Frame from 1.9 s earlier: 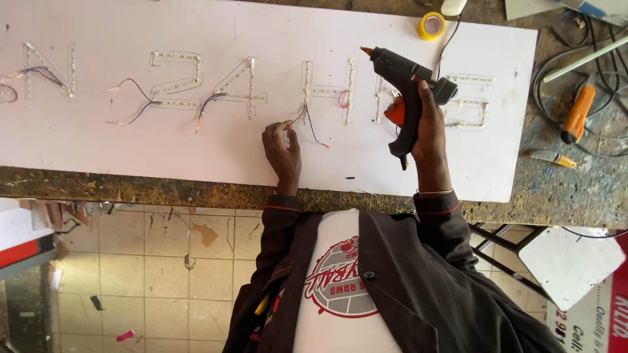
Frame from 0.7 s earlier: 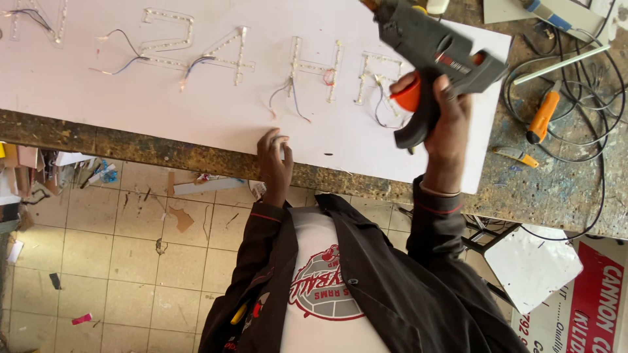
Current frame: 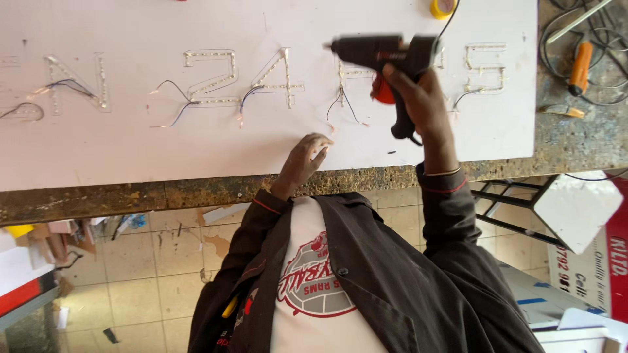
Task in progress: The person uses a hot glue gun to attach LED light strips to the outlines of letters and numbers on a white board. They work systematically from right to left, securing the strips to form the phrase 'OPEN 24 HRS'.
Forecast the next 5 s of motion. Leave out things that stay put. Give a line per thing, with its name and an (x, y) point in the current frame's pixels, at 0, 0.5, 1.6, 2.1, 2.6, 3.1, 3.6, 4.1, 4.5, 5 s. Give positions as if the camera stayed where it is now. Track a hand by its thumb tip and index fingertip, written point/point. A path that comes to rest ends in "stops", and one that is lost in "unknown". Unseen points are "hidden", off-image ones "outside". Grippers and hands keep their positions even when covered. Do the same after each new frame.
black hot glue gun: (394, 59) (389, 88) (393, 89) (391, 87) (394, 105) (398, 97) (386, 48) (385, 50) (404, 47) (384, 62)
left hand: (328, 150)/(331, 146) (338, 117)/(340, 100) (337, 115)/(339, 102) (337, 117)/(339, 104) stops
right hand: (386, 68)/(378, 68) (381, 89)/(380, 111) (383, 93)/(385, 110) (383, 91)/(383, 109) (384, 109)/(391, 120) (388, 101)/(389, 110) (378, 50)/(376, 68) (373, 55)/(376, 71) (400, 52)/(395, 57) (375, 63)/(376, 81)

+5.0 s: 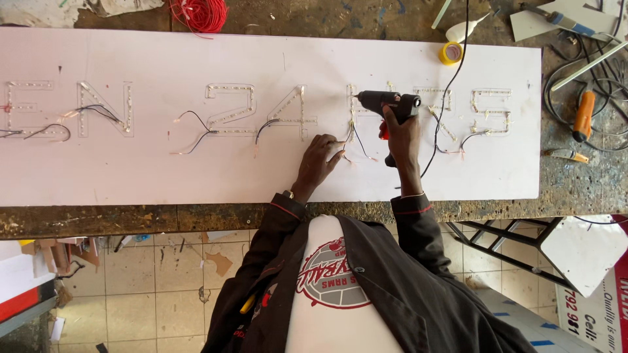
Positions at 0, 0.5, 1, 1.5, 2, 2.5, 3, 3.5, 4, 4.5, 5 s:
black hot glue gun: (391, 105) (358, 119) (355, 125) (351, 130) (339, 136) (335, 119) (339, 117) (328, 100) (341, 103) (366, 102) (251, 126)
left hand: (344, 151)/(345, 142) (336, 155)/(337, 152) (330, 160)/(333, 156) (334, 167)/(332, 169) (336, 171)/(332, 173) (334, 168)/(330, 173) (334, 167)/(331, 172) (335, 166)/(330, 171) (333, 164)/(330, 170) (331, 176)/(330, 180) (253, 175)/(253, 176)
right hand: (382, 105)/(383, 122) (349, 124)/(352, 138) (346, 129)/(353, 139) (345, 135)/(351, 143) (332, 141)/(343, 155) (326, 125)/(340, 134) (329, 122)/(345, 128) (319, 105)/(332, 114) (332, 108)/(347, 111) (360, 111)/(362, 107) (241, 134)/(242, 133)

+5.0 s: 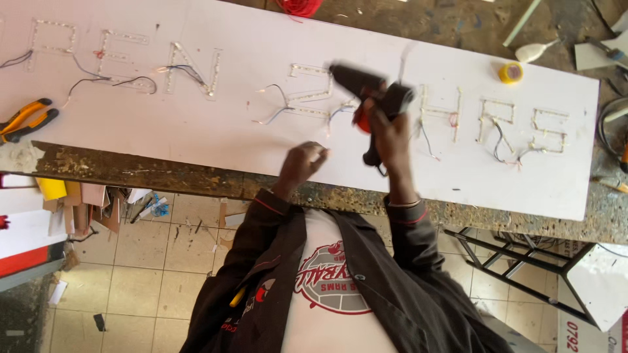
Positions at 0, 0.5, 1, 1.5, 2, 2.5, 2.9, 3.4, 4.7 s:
black hot glue gun: (375, 94) (329, 114) (330, 111) (336, 104) (334, 73) (325, 77) (324, 75) (360, 84) (360, 98)
left hand: (328, 153)/(325, 154) (286, 100)/(288, 90) (287, 111)/(286, 107) stops
right hand: (365, 101)/(361, 101) (320, 114)/(323, 123) (324, 112)/(322, 120) (329, 109)/(329, 122) (327, 75)/(330, 83) (317, 79)/(325, 87) (316, 77)/(323, 85) (354, 86)/(353, 92) (354, 98)/(351, 111)

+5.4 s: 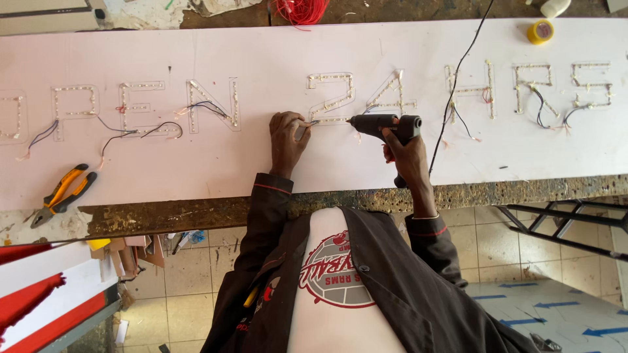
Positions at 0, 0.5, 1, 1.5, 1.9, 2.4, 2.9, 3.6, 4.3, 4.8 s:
black hot glue gun: (389, 127) (395, 125) (397, 126) (415, 125) (428, 127) (461, 118) (551, 121) (503, 101) (517, 75) (411, 90)
white sign board with LED letters: (302, 110) (302, 110) (302, 110) (302, 110) (302, 110) (302, 110) (302, 110) (324, 112) (367, 115) (360, 116)
left hand: (309, 127)/(308, 125) (309, 127)/(308, 126) (309, 128)/(308, 126) (343, 132)/(337, 132) (390, 151)/(391, 149) (384, 190)/(390, 181) (362, 177)/(380, 172) (413, 187)/(435, 184) (489, 183)/(492, 188) (390, 168)/(395, 166)
right hand: (382, 129)/(385, 142) (387, 129)/(391, 140) (389, 128)/(396, 141) (410, 124)/(406, 140) (422, 125)/(411, 141) (459, 123)/(447, 128) (555, 126)/(528, 128) (505, 109)/(485, 114) (528, 82)/(504, 74) (403, 92)/(402, 115)

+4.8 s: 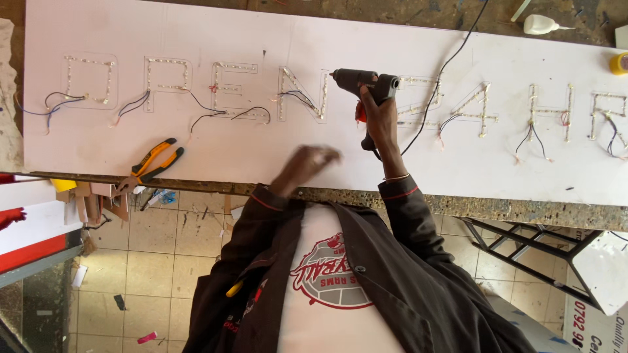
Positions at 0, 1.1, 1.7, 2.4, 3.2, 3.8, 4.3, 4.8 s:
black hot glue gun: (369, 84) (323, 87) (310, 91) (358, 119) (349, 121) (346, 119) (361, 125) (366, 118)
left hand: (337, 159)/(343, 159) (287, 117)/(287, 114) (285, 123)/(285, 120) (278, 119)/(276, 116) stops
right hand: (361, 85)/(357, 109) (313, 91)/(321, 108) (300, 95)/(310, 113) (350, 123)/(353, 128) (343, 124)/(344, 136) (340, 125)/(343, 130) (354, 129)/(357, 137) (358, 121)/(359, 131)

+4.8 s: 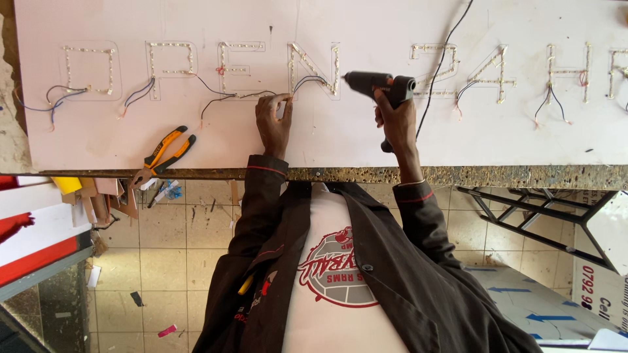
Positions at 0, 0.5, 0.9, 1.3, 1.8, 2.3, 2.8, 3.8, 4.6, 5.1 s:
black hot glue gun: (384, 87) (377, 76) (376, 75) (329, 82) (328, 78) (374, 77) (343, 91) (286, 103) (256, 95) (249, 87)
short loose black wire: (258, 93) (259, 96) (269, 107) (269, 115) (282, 109) (266, 110) (252, 111) hidden hidden hidden
left hand: (292, 99)/(290, 95) (293, 101)/(291, 99) (303, 115)/(302, 111) (306, 119)/(306, 114) (300, 117)/(261, 90) (289, 128)/(283, 127) (242, 114)/(243, 107) (225, 107)/(209, 89) (216, 105)/(212, 98) (215, 104)/(213, 102)
right hand: (376, 91)/(377, 102) (371, 82)/(376, 86) (364, 81)/(372, 88) (321, 85)/(330, 101) (320, 83)/(336, 91) (381, 81)/(374, 84) (343, 104)/(335, 98) (273, 107)/(287, 127) (248, 101)/(264, 116) (240, 94)/(257, 117)

